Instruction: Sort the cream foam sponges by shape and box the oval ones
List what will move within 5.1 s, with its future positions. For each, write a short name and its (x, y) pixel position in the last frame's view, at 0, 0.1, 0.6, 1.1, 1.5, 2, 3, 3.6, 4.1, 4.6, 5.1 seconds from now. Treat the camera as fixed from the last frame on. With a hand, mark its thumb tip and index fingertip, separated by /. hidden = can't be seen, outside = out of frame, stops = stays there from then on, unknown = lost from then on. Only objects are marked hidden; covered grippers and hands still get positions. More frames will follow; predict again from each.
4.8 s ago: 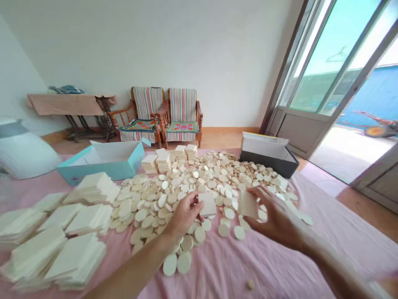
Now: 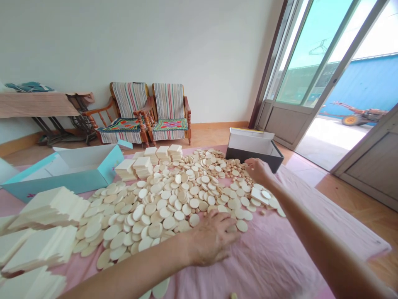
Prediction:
small stack of cream square sponges: hidden hidden hidden hidden (198, 217) (200, 214) (162, 209) (151, 203) (151, 208) stops
cream square sponge: (257, 192) (257, 192) (257, 192) (253, 194) (246, 189) (209, 199) hidden hidden hidden hidden hidden
left hand: (233, 257)/(242, 239) (234, 253)/(240, 237) (207, 219)/(208, 213) (196, 210)/(200, 195) (208, 216)/(213, 207) (194, 192)/(207, 199) (165, 206)/(167, 199) (154, 202)/(153, 195) (152, 206)/(150, 199) stops
right hand: (248, 169)/(245, 165) (265, 174)/(263, 170) (266, 179)/(269, 176) (255, 201)/(255, 193) (248, 196)/(249, 188) (208, 213)/(205, 196) (200, 185)/(208, 175) (175, 182)/(173, 170) (198, 148)/(206, 146) unknown

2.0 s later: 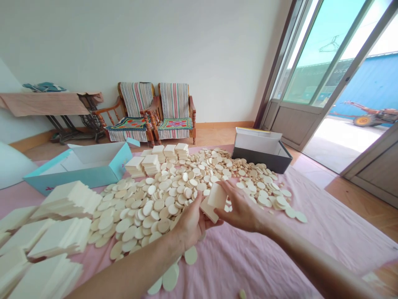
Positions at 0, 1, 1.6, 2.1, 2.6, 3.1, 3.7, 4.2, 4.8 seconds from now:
small stack of cream square sponges: (208, 211) (172, 205) (162, 199) (161, 203) (162, 204) (162, 203) (162, 205) (177, 206) (179, 211)
left hand: (202, 189)/(215, 197) (175, 201)/(176, 195) (164, 198)/(163, 191) (162, 201)/(160, 195) (163, 201)/(161, 194) (164, 202)/(161, 195) (165, 201)/(162, 195) (177, 200)/(180, 196) (181, 204)/(183, 200)
right hand: (217, 210)/(214, 194) (208, 183)/(215, 174) (183, 179)/(181, 167) (205, 147)/(212, 145) unknown

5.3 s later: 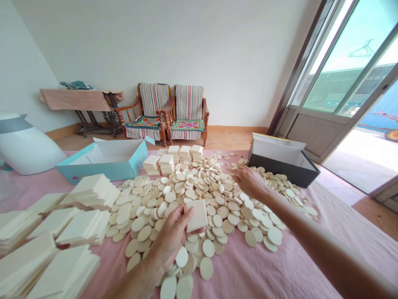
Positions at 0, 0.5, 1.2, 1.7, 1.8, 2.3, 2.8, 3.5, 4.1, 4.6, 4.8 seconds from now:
small stack of cream square sponges: (196, 215) (198, 217) (191, 234) (152, 281) (148, 281) (176, 243) (139, 285) (2, 202) (49, 199) (56, 198) hidden
left hand: (198, 208)/(199, 205) (198, 210)/(199, 201) (195, 220)/(192, 205) (166, 254)/(166, 225) (152, 263)/(153, 227) (168, 284)/(160, 231) (151, 262)/(160, 242) (46, 176)/(45, 188) (76, 184)/(79, 186) unknown
right hand: (234, 178)/(231, 178) (211, 214)/(206, 188) (202, 241)/(192, 225) (172, 272)/(168, 254) (168, 269)/(168, 250) (180, 245)/(186, 227) (167, 266)/(164, 248) (203, 232)/(202, 215) (220, 234)/(217, 217) (235, 221)/(231, 213) (251, 187)/(245, 185)

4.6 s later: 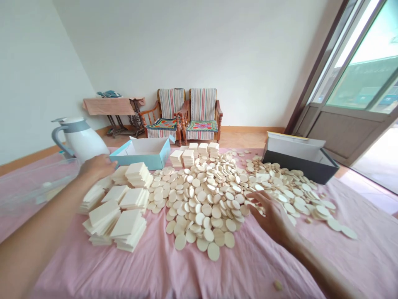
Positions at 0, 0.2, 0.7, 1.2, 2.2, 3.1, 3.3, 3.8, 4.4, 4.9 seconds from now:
small cream square sponge: (263, 178) (267, 177) (276, 175) (283, 174) hidden hidden hidden hidden hidden hidden
flat cream square sponge: hidden hidden hidden hidden hidden (226, 180) (212, 179) (208, 182) (196, 201) (203, 204)
right hand: (251, 203)/(247, 196) (266, 178)/(259, 176) (268, 178)/(268, 180) (282, 170)/(280, 171) (222, 158)/(223, 161) (250, 166)/(249, 170) (275, 165)/(283, 165) (237, 174)/(238, 170) (319, 191)/(328, 196) (269, 174)/(264, 166)

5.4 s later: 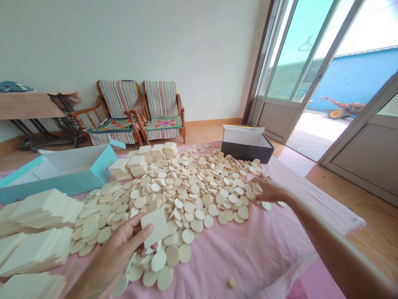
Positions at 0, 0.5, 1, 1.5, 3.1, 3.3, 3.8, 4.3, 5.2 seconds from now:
flat cream square sponge: (155, 227) (177, 228) (169, 228) (113, 243) outside outside stops
cream square sponge: (257, 189) (212, 193) (178, 218) hidden hidden hidden hidden hidden hidden
left hand: (160, 228)/(161, 218) (175, 223)/(182, 222) (166, 220)/(174, 223) (105, 239)/(117, 230) outside outside (152, 281)/(150, 270) (164, 265)/(167, 249) (134, 235)/(141, 227)
right hand: (255, 196)/(252, 185) (211, 200)/(206, 181) (179, 233)/(167, 206) (156, 262)/(147, 225) (176, 221)/(172, 210) (180, 218)/(175, 207) (118, 235)/(125, 216) (178, 200)/(175, 193) (139, 218)/(140, 217)

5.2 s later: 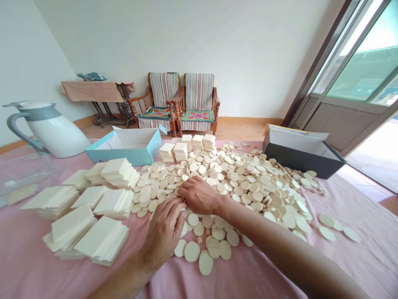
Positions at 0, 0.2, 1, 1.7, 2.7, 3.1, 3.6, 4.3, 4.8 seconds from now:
thin cream square sponge: hidden hidden (222, 190) (219, 191) (168, 153) (103, 182) (104, 182) (116, 188) (109, 200)
left hand: (182, 212)/(188, 207) (181, 212)/(186, 208) (213, 279)/(208, 251) (217, 195)/(217, 192) (168, 164)/(170, 151) (96, 195)/(120, 173) (102, 195)/(118, 170) (111, 198)/(131, 177) (114, 212)/(128, 188)
right hand: (184, 199)/(183, 197) (187, 195)/(190, 189) (214, 266)/(203, 234) (253, 177)/(252, 167) (254, 184)/(251, 173) (251, 187)/(248, 176) (250, 188)/(246, 178) (250, 188)/(245, 178) (247, 189)/(243, 180)

